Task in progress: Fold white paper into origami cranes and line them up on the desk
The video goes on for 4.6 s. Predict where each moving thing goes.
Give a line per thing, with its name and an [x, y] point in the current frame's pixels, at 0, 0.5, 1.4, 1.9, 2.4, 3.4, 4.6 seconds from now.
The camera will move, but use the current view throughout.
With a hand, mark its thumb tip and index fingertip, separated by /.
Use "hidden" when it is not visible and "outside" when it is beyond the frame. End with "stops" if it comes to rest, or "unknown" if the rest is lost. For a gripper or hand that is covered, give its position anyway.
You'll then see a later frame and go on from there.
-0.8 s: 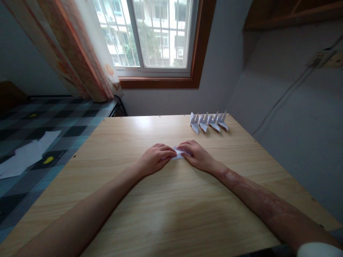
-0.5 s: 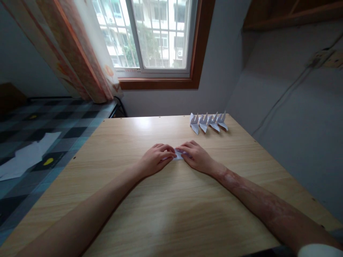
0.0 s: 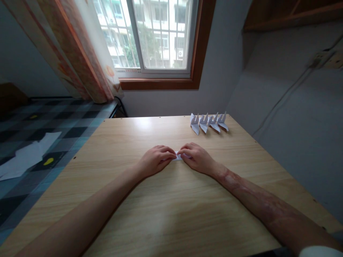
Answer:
left hand: [172, 159]/[177, 159] [174, 160]/[178, 159] [173, 156]/[176, 158] [172, 157]/[174, 158] [173, 157]/[175, 158] [178, 154]/[176, 155] [178, 153]/[174, 152]
right hand: [182, 157]/[177, 157] [181, 158]/[178, 157] [181, 154]/[178, 154] [180, 156]/[181, 157] [180, 158]/[179, 158] [178, 155]/[181, 154] [178, 155]/[179, 145]

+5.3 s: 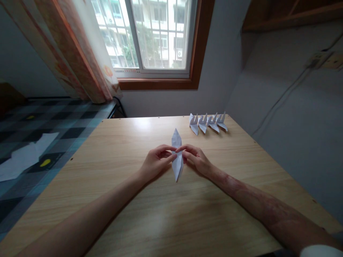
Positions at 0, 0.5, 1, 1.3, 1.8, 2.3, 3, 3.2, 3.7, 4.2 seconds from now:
left hand: [177, 156]/[177, 151] [176, 155]/[173, 148] [177, 154]/[174, 158] [176, 152]/[172, 156] [173, 149]/[174, 148] [175, 151]/[175, 150] [177, 156]/[176, 156] [177, 156]/[176, 156] [178, 156]/[171, 151] [179, 158]/[176, 151]
right hand: [181, 154]/[177, 154] [175, 156]/[175, 153] [178, 154]/[178, 155] [177, 156]/[177, 149] [178, 156]/[175, 153] [179, 154]/[176, 153] [178, 153]/[178, 152] [178, 154]/[177, 152] [178, 155]/[178, 151] [179, 154]/[179, 145]

